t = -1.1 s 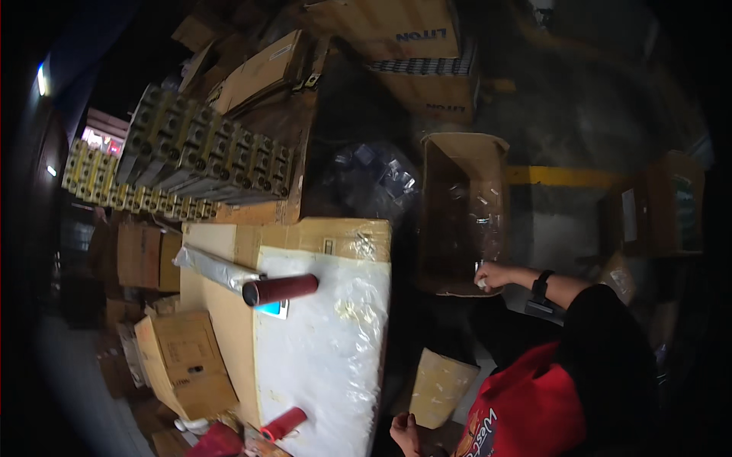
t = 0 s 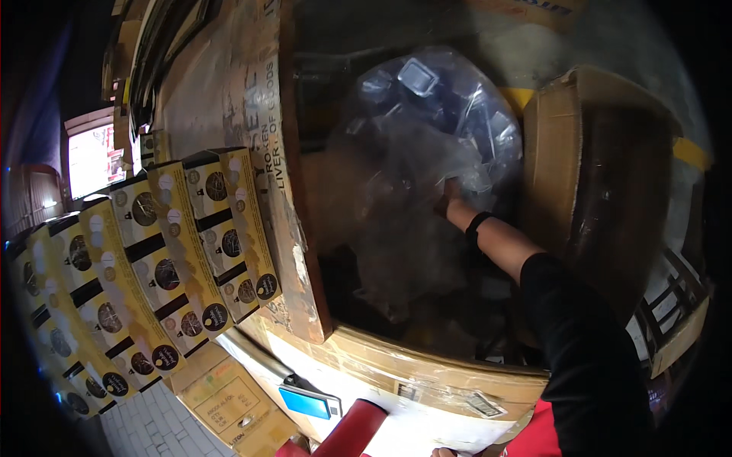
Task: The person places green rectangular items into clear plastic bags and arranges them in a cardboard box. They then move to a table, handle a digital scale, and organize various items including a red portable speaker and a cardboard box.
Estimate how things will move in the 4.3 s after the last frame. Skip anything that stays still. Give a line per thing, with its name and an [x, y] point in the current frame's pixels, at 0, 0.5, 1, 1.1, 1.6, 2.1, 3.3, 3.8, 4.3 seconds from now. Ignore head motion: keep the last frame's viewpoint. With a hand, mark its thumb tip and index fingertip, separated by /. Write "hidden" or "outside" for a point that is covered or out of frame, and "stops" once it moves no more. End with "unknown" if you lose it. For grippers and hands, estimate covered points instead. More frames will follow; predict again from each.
small clear plastic tray: hidden hidden hidden hidden [617, 349] outside outside [288, 427] [284, 445]
left hand: [476, 443]/[445, 441] [479, 442]/[443, 438] [483, 443]/[443, 436] [480, 440]/[451, 437] [482, 427]/[459, 434] outside [272, 435]/[278, 434] [265, 440]/[273, 441] [283, 449]/[280, 443]
right hand: [416, 192]/[413, 186] [436, 196]/[434, 191] [449, 205]/[448, 200] [455, 208]/[455, 203] [621, 295]/[602, 303] outside [287, 441]/[294, 432] [298, 411]/[292, 398] [297, 432]/[294, 421]

